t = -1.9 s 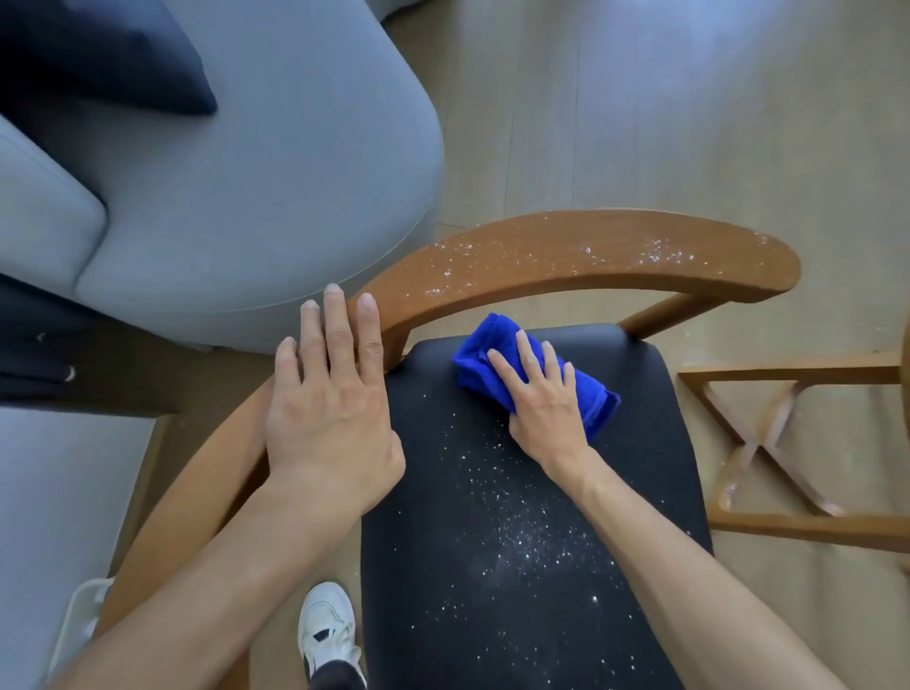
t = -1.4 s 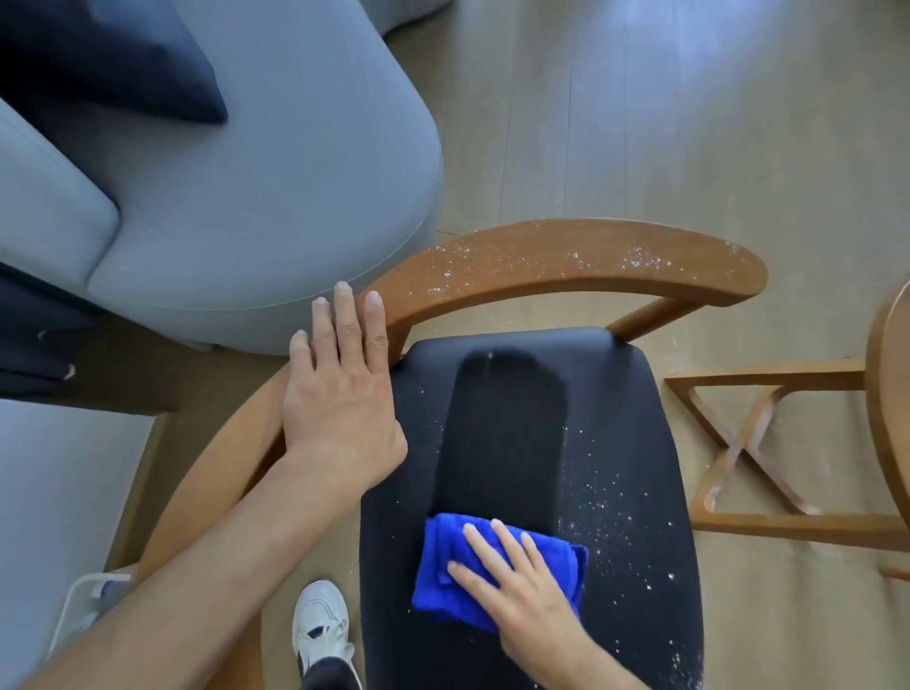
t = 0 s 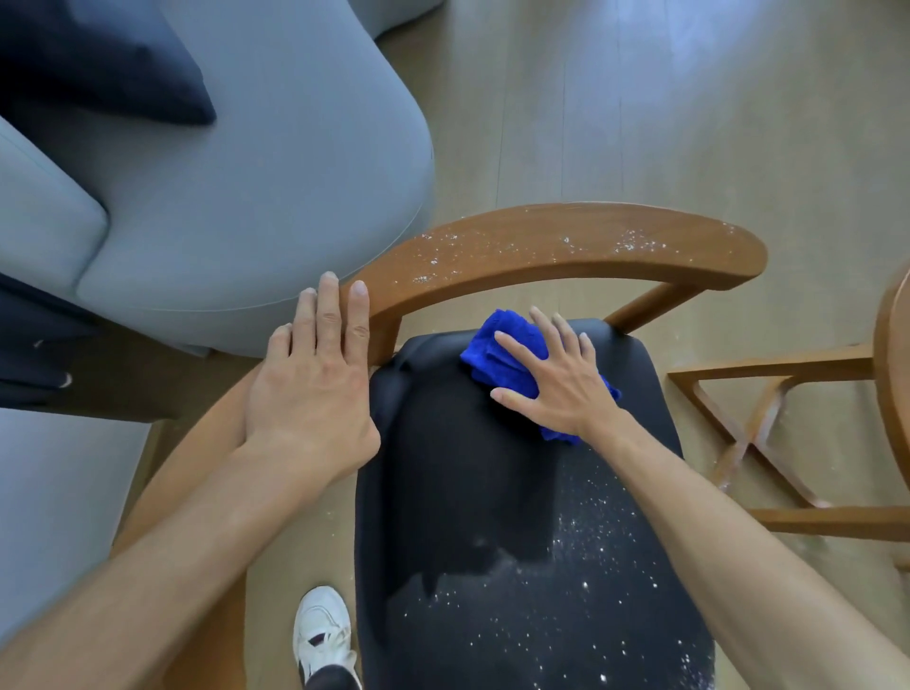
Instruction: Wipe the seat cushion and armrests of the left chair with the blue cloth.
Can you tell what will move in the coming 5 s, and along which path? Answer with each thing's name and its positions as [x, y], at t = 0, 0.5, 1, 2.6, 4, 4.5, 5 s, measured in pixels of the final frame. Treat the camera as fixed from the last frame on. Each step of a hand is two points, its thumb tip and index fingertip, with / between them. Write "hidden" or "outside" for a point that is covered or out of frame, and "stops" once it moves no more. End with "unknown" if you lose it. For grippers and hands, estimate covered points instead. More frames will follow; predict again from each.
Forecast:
blue cloth: [535, 374] [536, 401] [521, 481] [642, 525] [585, 437] [565, 575] [579, 561]
left hand: [364, 382]/[348, 273] [364, 388]/[351, 277] [346, 399]/[341, 293] [328, 406]/[319, 321] [365, 397]/[346, 281] [337, 428]/[308, 336] [347, 445]/[321, 346]
right hand: [496, 390]/[500, 334] [503, 406]/[512, 372] [496, 492]/[480, 459] [620, 522]/[614, 486] [548, 433]/[555, 399] [538, 603]/[526, 554] [549, 564]/[537, 522]

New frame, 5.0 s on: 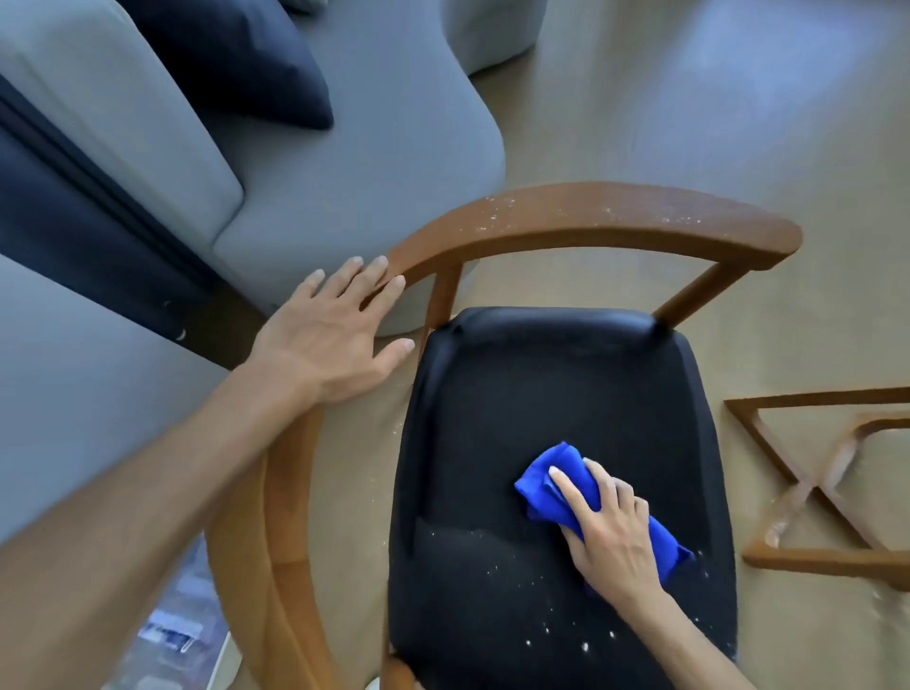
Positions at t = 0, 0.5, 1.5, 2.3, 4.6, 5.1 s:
blue cloth: [600, 515] [499, 561] [605, 605] [689, 474] [709, 683] [505, 468]
left hand: [411, 333]/[400, 265] [406, 330]/[404, 263] [385, 387]/[382, 309] [389, 385]/[379, 303] unknown
right hand: [570, 517]/[563, 473] [487, 585]/[448, 551] [618, 622]/[559, 624] [682, 482]/[647, 449] outside [487, 476]/[479, 446]

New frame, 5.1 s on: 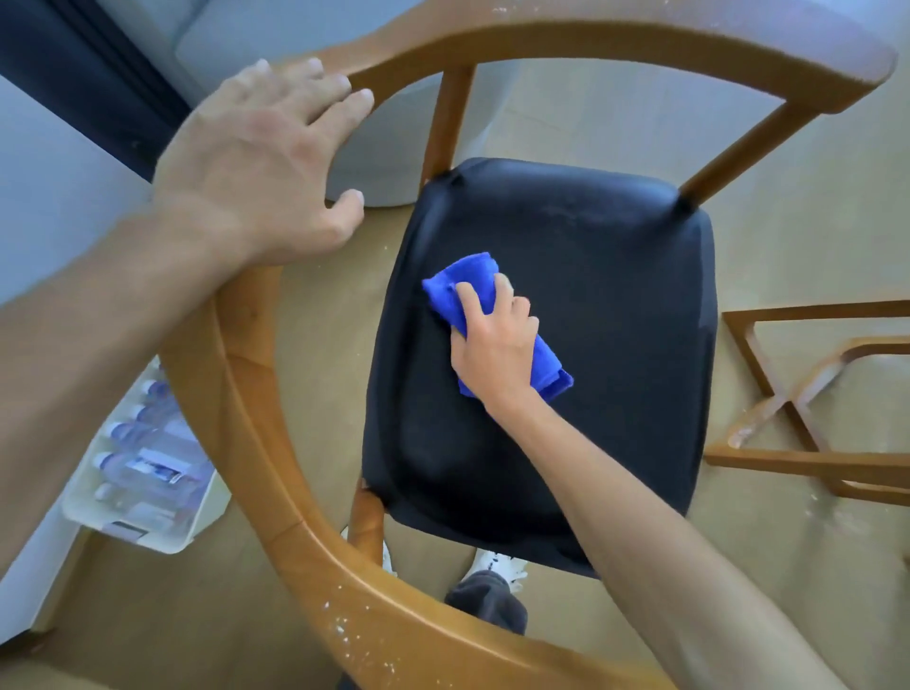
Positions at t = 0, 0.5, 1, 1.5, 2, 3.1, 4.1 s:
blue cloth: [493, 327] [438, 422] [671, 350] [493, 223] [630, 352] [660, 263] [695, 343]
left hand: [366, 184]/[362, 74] [356, 185]/[354, 89] [355, 182]/[350, 86] [350, 188]/[346, 98] [346, 197]/[350, 96] [353, 186]/[351, 90] [356, 193]/[347, 96]
right hand: [473, 332]/[469, 303] [422, 425]/[394, 420] [651, 340]/[690, 305] [468, 223]/[476, 180] [617, 375]/[603, 314] [653, 248]/[689, 218] [686, 335]/[718, 302]

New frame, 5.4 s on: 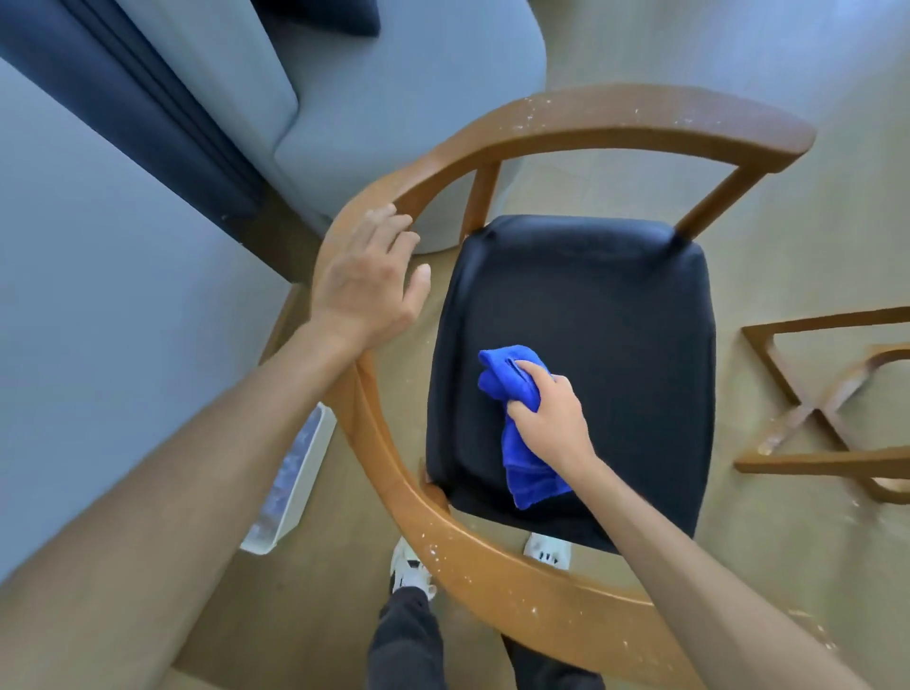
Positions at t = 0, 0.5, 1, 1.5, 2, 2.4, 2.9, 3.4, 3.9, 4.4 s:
blue cloth: [526, 424] [381, 435] [479, 585] outside [548, 621] [667, 649] [764, 669] [485, 610] [557, 601] [373, 427]
left hand: [420, 263]/[409, 242] [376, 328]/[400, 306] [416, 394]/[395, 373] [471, 477]/[444, 451] [460, 467]/[440, 453] [469, 472]/[452, 438] [463, 469]/[457, 432] [488, 559]/[483, 500] [597, 674]/[622, 613] [407, 456]/[424, 423]
right hand: [516, 397]/[516, 357] [318, 457]/[384, 430] [479, 622]/[484, 568] outside [505, 607]/[532, 568] [621, 600]/[655, 576] [731, 635]/[774, 615] [496, 602]/[517, 522] [664, 580]/[641, 598] [638, 573]/[635, 573]

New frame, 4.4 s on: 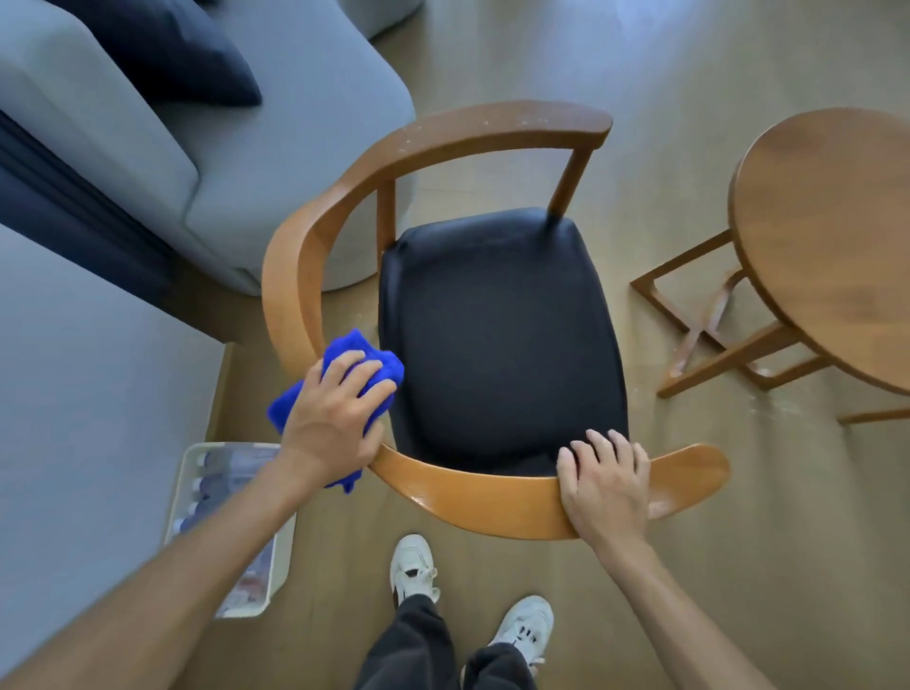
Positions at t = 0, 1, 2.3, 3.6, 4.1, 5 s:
blue cloth: [338, 403] [296, 343] [419, 145] [592, 137] [473, 128] [518, 252]
left hand: [374, 417]/[381, 390] [341, 331]/[348, 290] [330, 190]/[301, 178] [354, 175]/[324, 167] [356, 175]/[327, 169] [493, 292]/[466, 235]
right hand: [576, 452]/[578, 460] [404, 402]/[399, 354] [397, 140]/[393, 114] [589, 96]/[604, 98] [448, 120]/[452, 104] [487, 267]/[503, 235]

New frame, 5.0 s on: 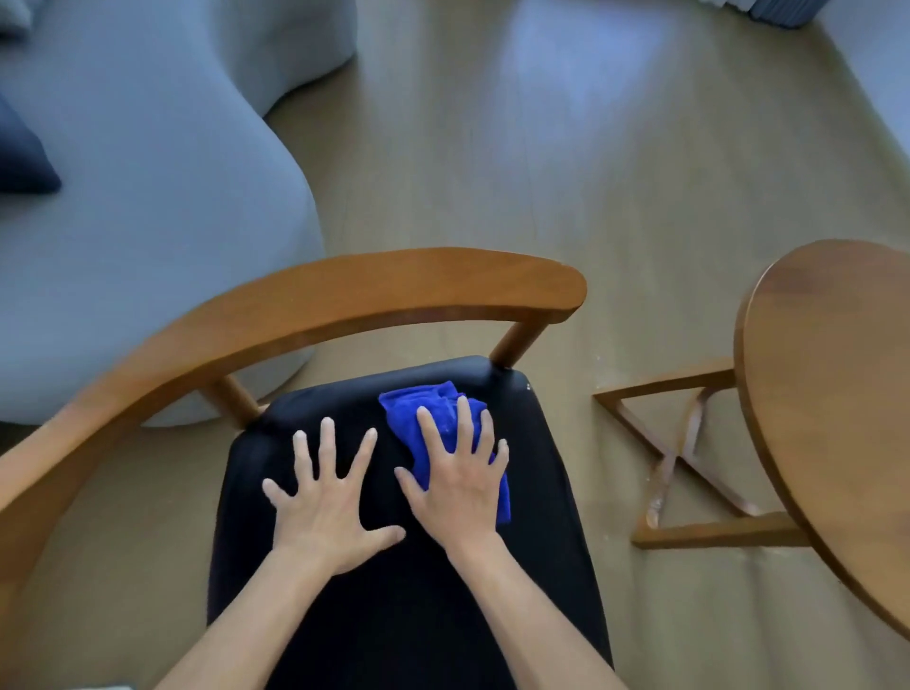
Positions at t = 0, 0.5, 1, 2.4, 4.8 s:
blue cloth: [448, 447] [526, 409] [512, 487] [473, 593] hidden
left hand: [405, 525]/[364, 426] [407, 545]/[364, 433] [405, 545]/[363, 431] [395, 552]/[361, 443] unknown
right hand: [399, 474]/[426, 416] [527, 390]/[532, 358] [498, 507]/[506, 467] [464, 628]/[454, 579] unknown

